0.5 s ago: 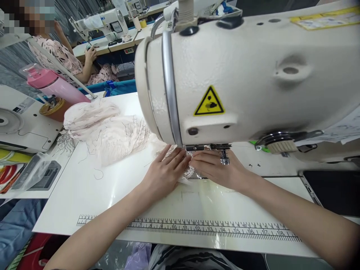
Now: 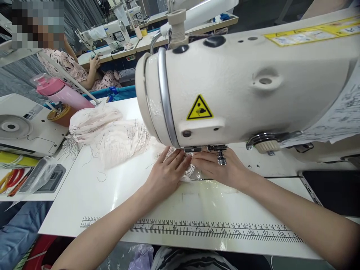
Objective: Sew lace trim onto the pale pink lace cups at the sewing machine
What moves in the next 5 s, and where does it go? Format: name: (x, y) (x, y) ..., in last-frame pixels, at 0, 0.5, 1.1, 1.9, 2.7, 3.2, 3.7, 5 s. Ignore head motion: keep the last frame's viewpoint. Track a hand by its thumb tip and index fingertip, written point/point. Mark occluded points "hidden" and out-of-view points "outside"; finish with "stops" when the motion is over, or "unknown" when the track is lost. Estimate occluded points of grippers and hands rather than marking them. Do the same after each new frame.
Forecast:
pale pink lace cup: (187, 167) (184, 166) (178, 163) (180, 162) (175, 155) (175, 153) (178, 157) (179, 165)
left hand: (180, 169)/(190, 156) (176, 168)/(190, 159) (173, 165)/(184, 156) (182, 170)/(185, 154) (183, 167)/(185, 153) (180, 165)/(186, 163) (173, 163)/(180, 164) (174, 172)/(185, 155)

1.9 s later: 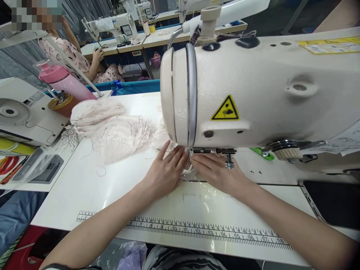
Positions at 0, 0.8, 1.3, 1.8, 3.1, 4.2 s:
pale pink lace cup: (183, 162) (178, 155) (179, 153) (182, 157) (182, 165) (183, 161)
left hand: (184, 171)/(188, 154) (186, 168)/(188, 153) (184, 165)/(189, 164) (177, 163)/(183, 165) (177, 172)/(188, 156) (187, 173)/(190, 154)

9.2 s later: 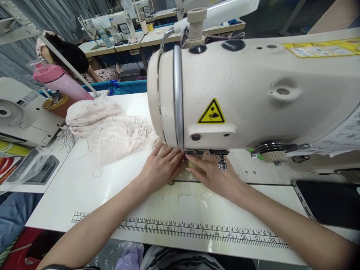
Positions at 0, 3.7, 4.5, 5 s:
pale pink lace cup: hidden (189, 198) (185, 190) (184, 188)
left hand: (184, 162)/(186, 154) (193, 181)/(195, 163) (189, 172)/(191, 157) (189, 172)/(191, 156)
right hand: (189, 168)/(187, 154) (206, 155)/(196, 159) unknown

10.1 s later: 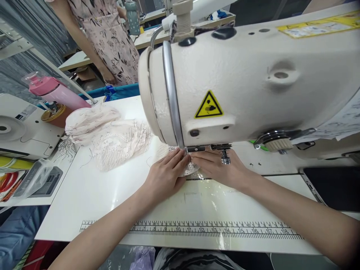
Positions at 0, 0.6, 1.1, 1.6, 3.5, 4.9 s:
pale pink lace cup: (180, 160) (177, 156) (172, 153) stops
left hand: (181, 171)/(189, 156) (184, 167)/(190, 154) (183, 166)/(187, 163) (177, 166)/(188, 156) (178, 165)/(186, 163) (187, 171)/(191, 155)

